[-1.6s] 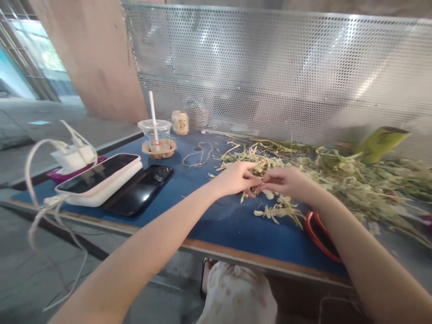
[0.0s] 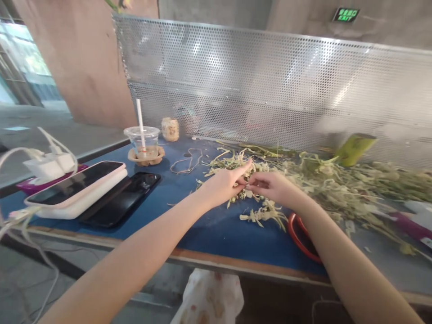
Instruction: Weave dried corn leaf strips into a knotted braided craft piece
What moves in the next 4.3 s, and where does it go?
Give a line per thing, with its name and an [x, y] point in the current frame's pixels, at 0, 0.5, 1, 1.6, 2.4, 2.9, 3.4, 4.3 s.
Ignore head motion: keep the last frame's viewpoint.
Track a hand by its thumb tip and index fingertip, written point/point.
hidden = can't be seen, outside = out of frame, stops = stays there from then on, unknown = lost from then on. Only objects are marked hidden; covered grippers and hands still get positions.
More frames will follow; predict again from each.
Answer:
left hand: [243, 187]/[252, 159] [247, 189]/[248, 157] [247, 186]/[245, 159] [246, 185]/[242, 159] [245, 192]/[250, 165] [241, 191]/[247, 166] [247, 196]/[243, 167] [249, 184]/[239, 160]

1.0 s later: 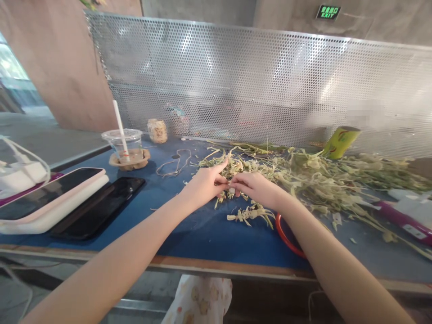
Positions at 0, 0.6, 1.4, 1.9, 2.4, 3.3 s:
left hand: [231, 186]/[230, 159] [230, 186]/[227, 159] [229, 192]/[235, 164] [225, 191]/[232, 166] [231, 196]/[229, 167] [232, 184]/[224, 160]
right hand: [233, 185]/[233, 192] [233, 184]/[235, 191] [234, 194]/[237, 196] [234, 193]/[234, 195] [232, 193]/[232, 193] [233, 186]/[240, 194]

